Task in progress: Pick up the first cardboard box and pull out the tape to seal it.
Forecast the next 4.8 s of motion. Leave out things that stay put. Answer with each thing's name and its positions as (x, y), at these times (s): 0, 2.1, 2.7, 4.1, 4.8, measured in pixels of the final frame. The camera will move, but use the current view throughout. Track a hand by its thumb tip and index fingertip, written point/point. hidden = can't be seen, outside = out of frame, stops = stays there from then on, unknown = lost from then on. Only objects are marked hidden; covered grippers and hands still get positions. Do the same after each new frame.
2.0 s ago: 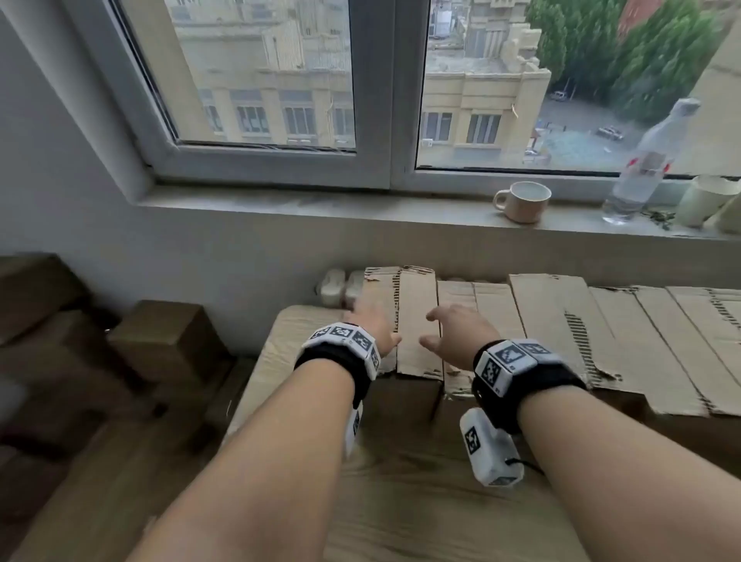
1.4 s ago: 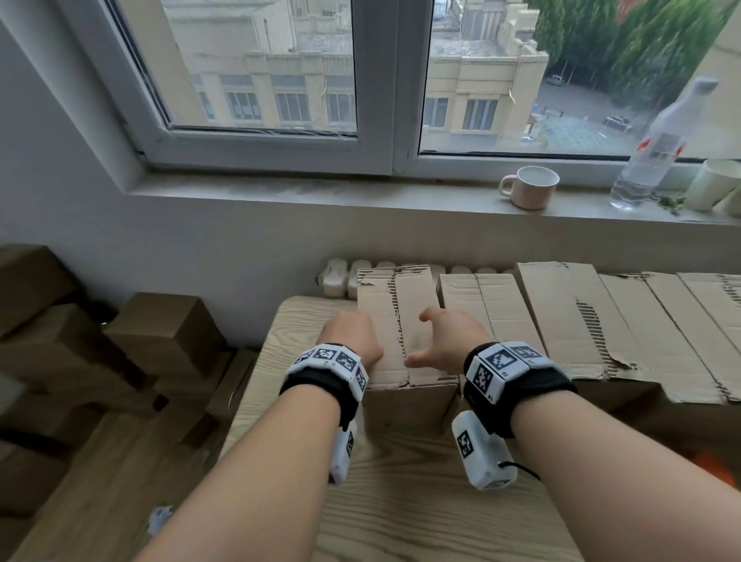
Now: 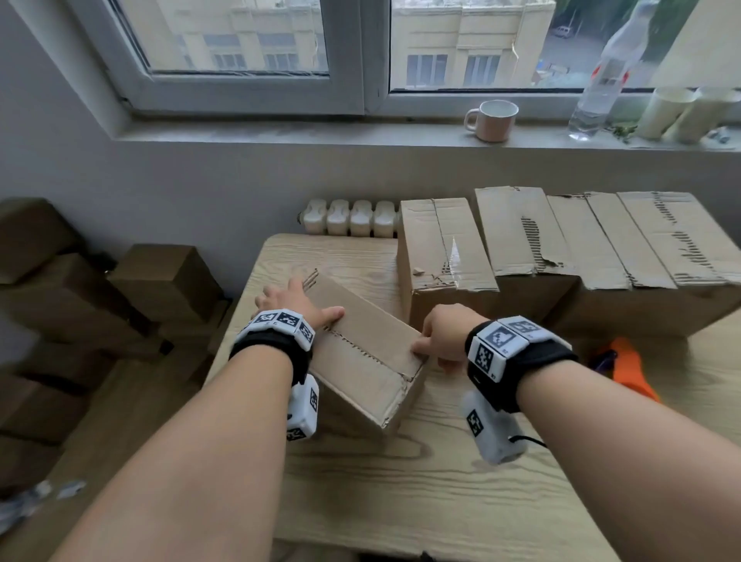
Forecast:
small cardboard box: (359, 357) (523, 390) (548, 401) (536, 412) (536, 412)
blue and orange tape gun: (623, 369) (618, 370) (672, 343) (612, 311) (606, 294)
left hand: (340, 310)/(296, 277) (483, 343)/(434, 331) (505, 325)/(474, 296) (546, 287)/(555, 303) (585, 288)/(560, 280)
right hand: (412, 346)/(431, 344) (600, 395)/(616, 382) (724, 332)/(718, 349) (664, 264)/(665, 301) (677, 252)/(633, 276)

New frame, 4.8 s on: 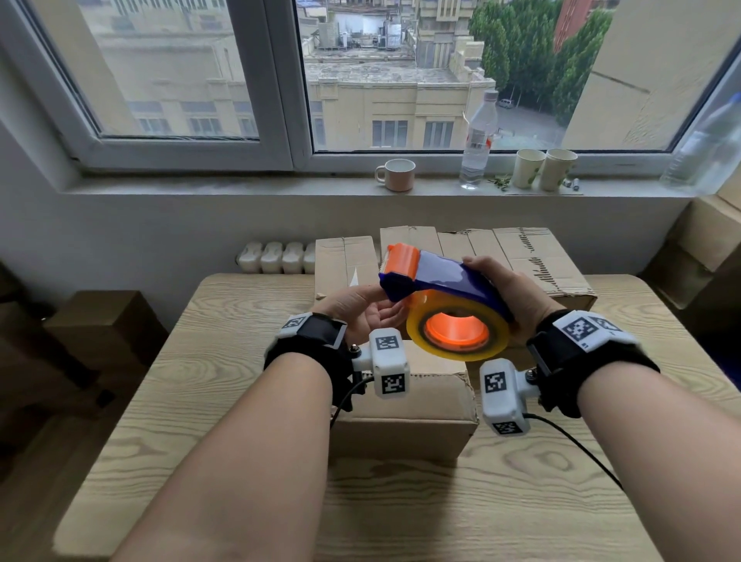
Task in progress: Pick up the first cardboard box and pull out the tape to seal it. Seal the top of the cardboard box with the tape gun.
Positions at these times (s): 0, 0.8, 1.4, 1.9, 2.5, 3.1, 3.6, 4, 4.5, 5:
blue and orange tape gun: (448, 301) (452, 305) (438, 304) (395, 310) (391, 330) (382, 335) (417, 352) (422, 363) stops
left hand: (406, 292)/(407, 291) (411, 296)/(416, 292) (398, 308)/(397, 301) (360, 309)/(360, 312) (317, 351)/(315, 347) (309, 344)/(305, 357) (292, 348)/(285, 358) (298, 365)/(296, 372) (313, 373)/(312, 381) (340, 361)/(323, 366)
right hand: (457, 261)/(452, 283) (466, 265)/(453, 287) (448, 264)/(442, 285) (396, 333)/(399, 293) (410, 363)/(377, 302) (402, 359)/(352, 299) (444, 357)/(373, 323) (440, 361)/(379, 333) (433, 362)/(377, 336) (429, 365)/(377, 339)

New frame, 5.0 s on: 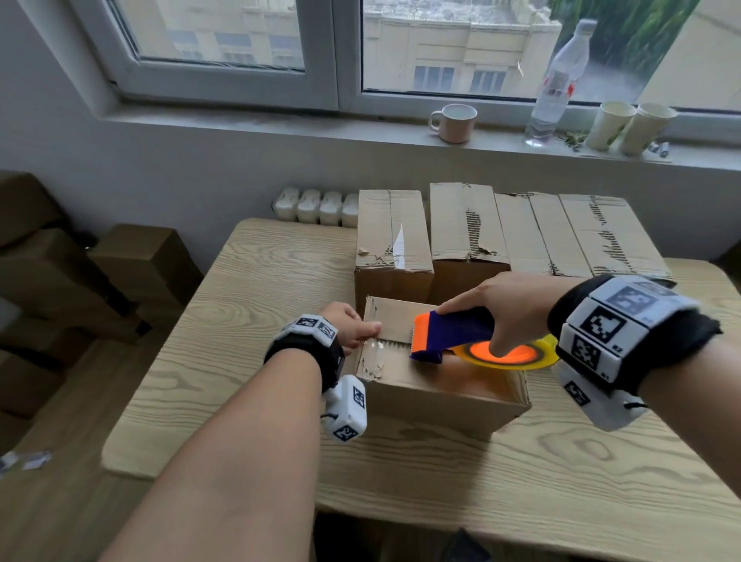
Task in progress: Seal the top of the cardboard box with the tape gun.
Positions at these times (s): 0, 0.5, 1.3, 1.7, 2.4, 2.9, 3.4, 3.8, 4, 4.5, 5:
small cardboard box: (438, 371) (382, 367) (384, 356) (386, 354) (340, 354) (344, 353) (355, 348) (359, 347) (358, 345) (353, 342) (349, 340)
blue and orange tape gun: (475, 337) (401, 331) (491, 349) (485, 349) (425, 339) (432, 345) (491, 355) (520, 362) (502, 363) (462, 354) (458, 350)
left hand: (381, 322)/(363, 325) (326, 302)/(314, 308) (322, 301)/(313, 309) (351, 304)/(316, 299) (353, 313)/(331, 262) (365, 330)/(348, 284) (365, 329)/(346, 282) (366, 326)/(346, 281) stops
right hand: (486, 339)/(428, 304) (410, 339)/(371, 304) (511, 363)/(442, 319) (500, 359)/(439, 320) (434, 350)/(386, 312) (448, 359)/(392, 311) (517, 374)/(446, 323) (547, 378)/(475, 328) (523, 379)/(458, 334) (480, 355)/(426, 332) (473, 348)/(423, 334)

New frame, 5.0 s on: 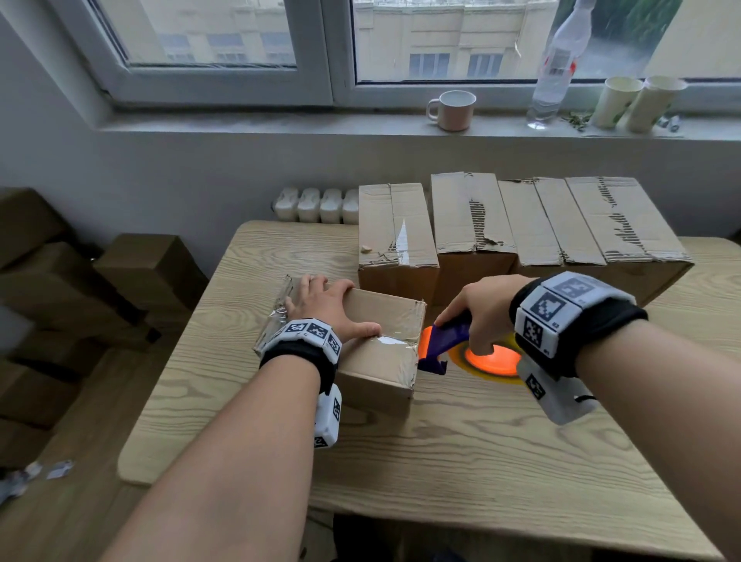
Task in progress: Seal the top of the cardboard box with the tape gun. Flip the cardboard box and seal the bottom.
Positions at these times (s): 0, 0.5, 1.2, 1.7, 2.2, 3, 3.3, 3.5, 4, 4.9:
small cardboard box: (355, 342) (357, 343) (375, 368) (396, 426) (381, 430) stops
blue and orange tape gun: (468, 346) (454, 346) (509, 323) (513, 308) (510, 284) (483, 284) (479, 297) (472, 303) (474, 333) (486, 365)
left hand: (379, 326)/(352, 285) (380, 328)/(348, 289) (410, 351)/(413, 307) (417, 348)/(397, 339) (407, 299)/(411, 292) (423, 267)/(422, 264) (408, 277)/(406, 286) (406, 283)/(402, 288) (379, 291)/(374, 298) (381, 308)/(372, 309)
right hand: (483, 344)/(432, 331) (471, 353)/(442, 343) (507, 326)/(475, 287) (519, 313)/(501, 244) (525, 304)/(517, 262) (499, 315)/(487, 257) (488, 313)/(464, 241) (479, 320)/(454, 252) (475, 350)/(436, 282) (470, 376)/(442, 321)

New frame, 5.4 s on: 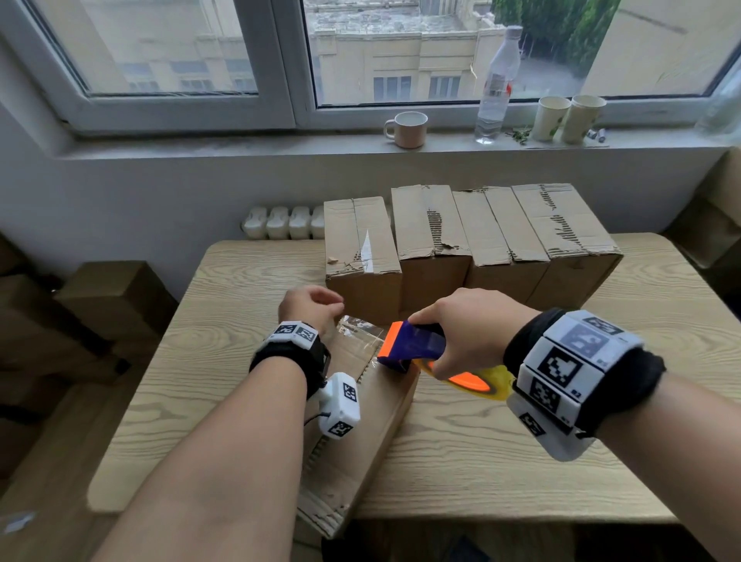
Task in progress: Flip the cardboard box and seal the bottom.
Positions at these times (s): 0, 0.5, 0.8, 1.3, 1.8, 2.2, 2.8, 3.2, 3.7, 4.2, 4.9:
small cardboard box: (350, 424) (355, 424) (363, 426) (367, 432) (380, 433) (377, 434) (373, 434) (375, 435) (377, 437) (399, 435) (378, 403)
blue and orange tape gun: (438, 355) (436, 354) (436, 355) (481, 372) (502, 386) (480, 379) (467, 352) (478, 339) (488, 329) (493, 311) (482, 310)
left hand: (345, 307)/(343, 303) (377, 334)/(379, 329) (387, 344)/(384, 340) (382, 341)/(381, 339) (382, 340)/(383, 340) (382, 341)/(383, 340) (366, 337)/(373, 335) (410, 353)/(416, 347) (405, 347)/(398, 341) (399, 373)/(385, 356) (400, 363)/(361, 357)
right hand: (427, 365)/(401, 321) (425, 363)/(404, 327) (426, 363)/(404, 325) (476, 382)/(438, 331) (499, 399)/(459, 348) (476, 376)/(448, 352) (471, 365)/(460, 340) (477, 352)/(463, 322) (481, 343)/(472, 311) (489, 319)/(475, 281) (479, 317)/(467, 277)

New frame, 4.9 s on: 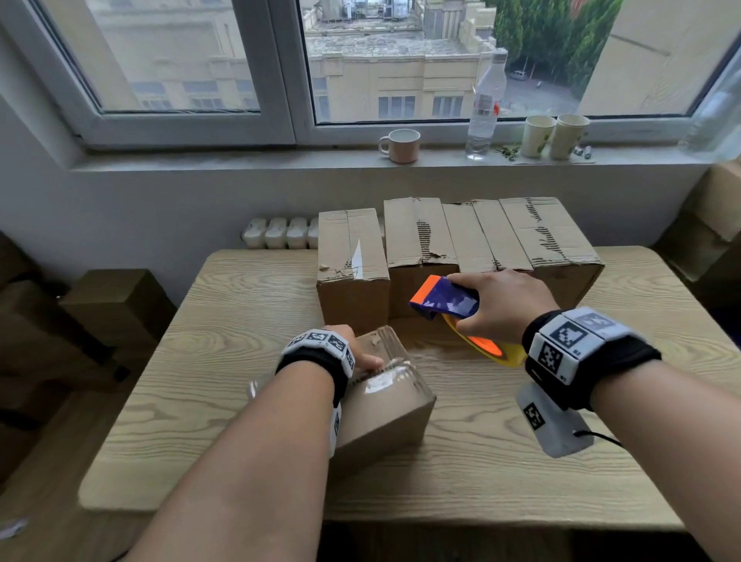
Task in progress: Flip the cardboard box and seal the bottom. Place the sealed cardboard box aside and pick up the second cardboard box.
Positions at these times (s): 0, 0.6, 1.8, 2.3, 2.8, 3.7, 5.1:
blue and orange tape gun: (461, 313) (471, 304) (430, 294) (427, 290) (430, 286) (426, 284) (463, 361)
left hand: (385, 365)/(348, 360) (390, 364)/(380, 315) (384, 287)/(395, 287) (386, 281)/(390, 282) (388, 274)/(394, 277) (391, 271)/(387, 273) (364, 295)/(360, 302)
right hand: (457, 320)/(447, 282) (467, 312)/(456, 263) (438, 311)/(434, 255) (438, 307)/(435, 250) (441, 300)/(439, 247) (434, 298)/(432, 247) (452, 361)/(427, 309)

